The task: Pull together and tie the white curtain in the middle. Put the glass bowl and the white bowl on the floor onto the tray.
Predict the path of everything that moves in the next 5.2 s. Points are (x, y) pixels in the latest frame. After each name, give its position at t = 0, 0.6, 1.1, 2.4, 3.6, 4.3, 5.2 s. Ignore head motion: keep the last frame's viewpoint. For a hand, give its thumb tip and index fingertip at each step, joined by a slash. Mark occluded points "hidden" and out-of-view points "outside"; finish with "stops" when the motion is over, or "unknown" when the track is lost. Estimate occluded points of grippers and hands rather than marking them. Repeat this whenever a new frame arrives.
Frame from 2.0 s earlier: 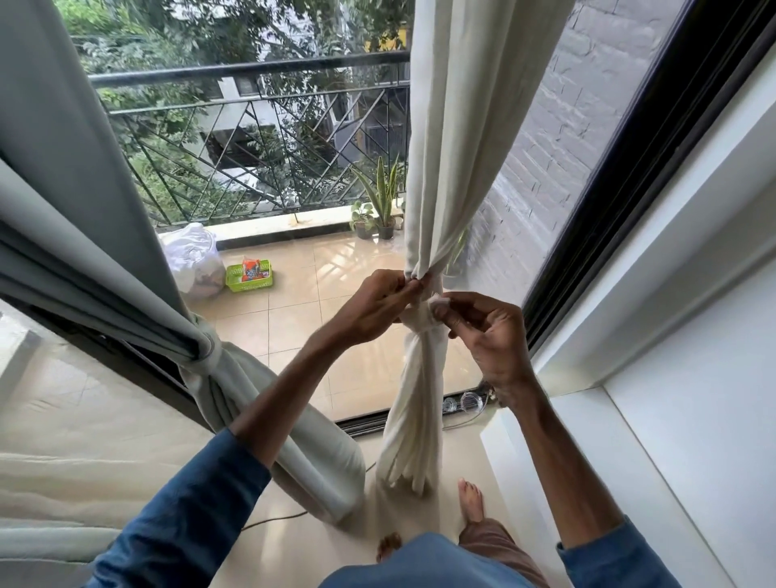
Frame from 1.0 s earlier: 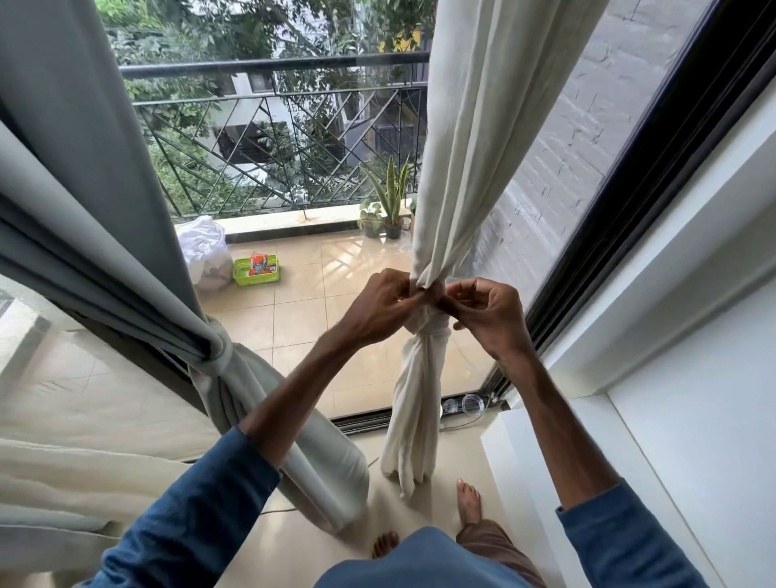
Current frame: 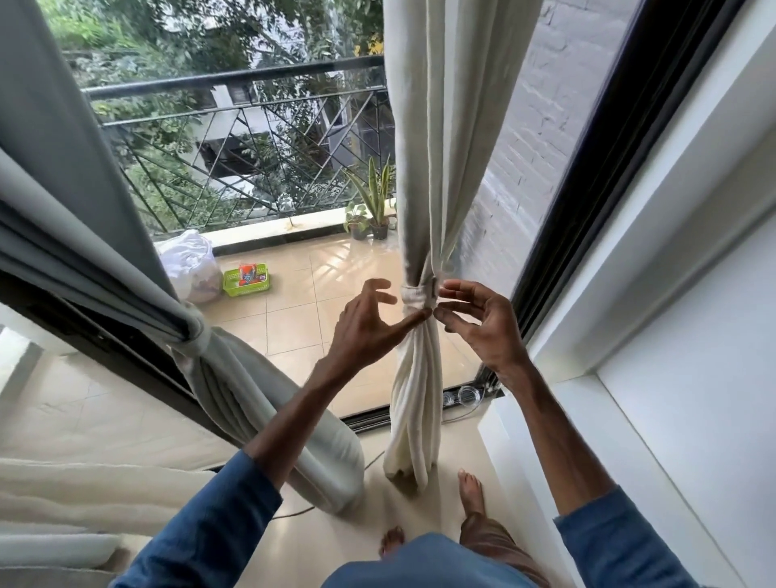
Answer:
white curtain: (420, 293) (392, 369) stops
wide clear glass bowl: (468, 395) (468, 395) (468, 395) (468, 395) (481, 408) outside outside
small clear glass cup: (447, 398) (447, 398) (447, 398) (447, 398) (450, 410) (448, 520) outside
left hand: (429, 314)/(391, 287) (491, 322)/(490, 356) (504, 367)/(505, 384) (456, 400)/(455, 412) (448, 424)/(456, 424) (435, 525)/(439, 542) outside
right hand: (434, 314)/(445, 287) (524, 314)/(525, 298) (553, 367)/(547, 367) (466, 407)/(460, 413) (476, 419)/(470, 427) outside outside

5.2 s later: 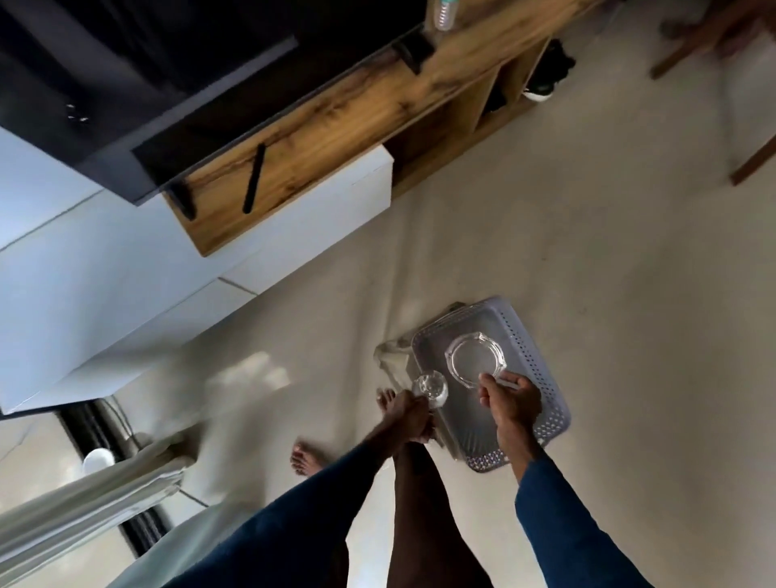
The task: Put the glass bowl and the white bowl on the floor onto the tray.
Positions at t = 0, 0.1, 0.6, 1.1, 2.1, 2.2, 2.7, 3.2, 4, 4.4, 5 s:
wide clear glass bowl: (475, 360) (489, 356) (488, 338) stops
small clear glass cup: (429, 389) (450, 382) (452, 348) stops
left hand: (421, 404)/(430, 418) (445, 390)/(453, 409) (449, 354)/(453, 367) (448, 352)/(450, 366) (331, 400)/(337, 411) (299, 419)/(302, 427) (107, 503)/(120, 501) (20, 461)/(25, 456) (99, 494)/(99, 500) (113, 491)/(114, 494) (93, 489)/(99, 488)
right hand: (482, 378)/(493, 374) (495, 377)/(500, 378) (493, 352)/(506, 350) (488, 353)/(488, 355) (351, 374)/(351, 370) (308, 391)/(308, 387) (121, 457)/(124, 454) (59, 448)/(57, 455) (112, 462)/(112, 468) (113, 453)/(126, 454) (106, 452)/(118, 457)

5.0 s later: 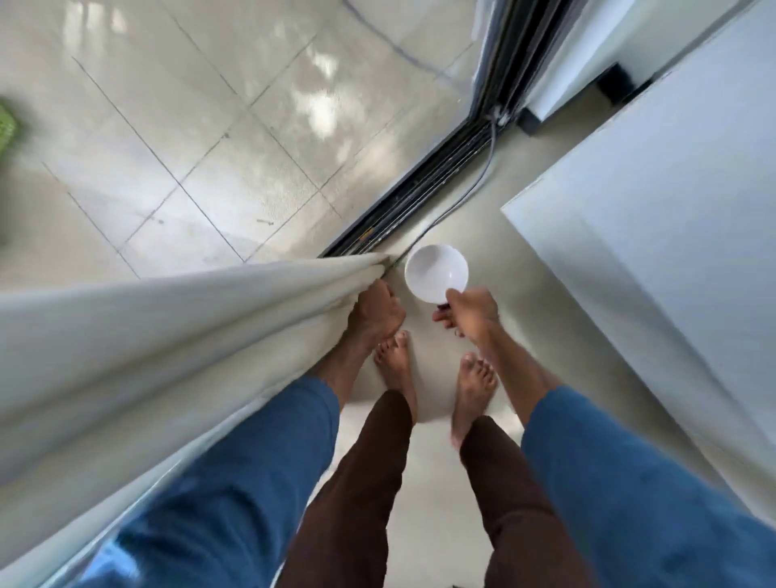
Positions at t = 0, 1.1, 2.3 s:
white bowl: (436, 274) outside outside
left hand: (396, 300)/(393, 296) outside outside
right hand: (451, 300)/(440, 313) outside outside

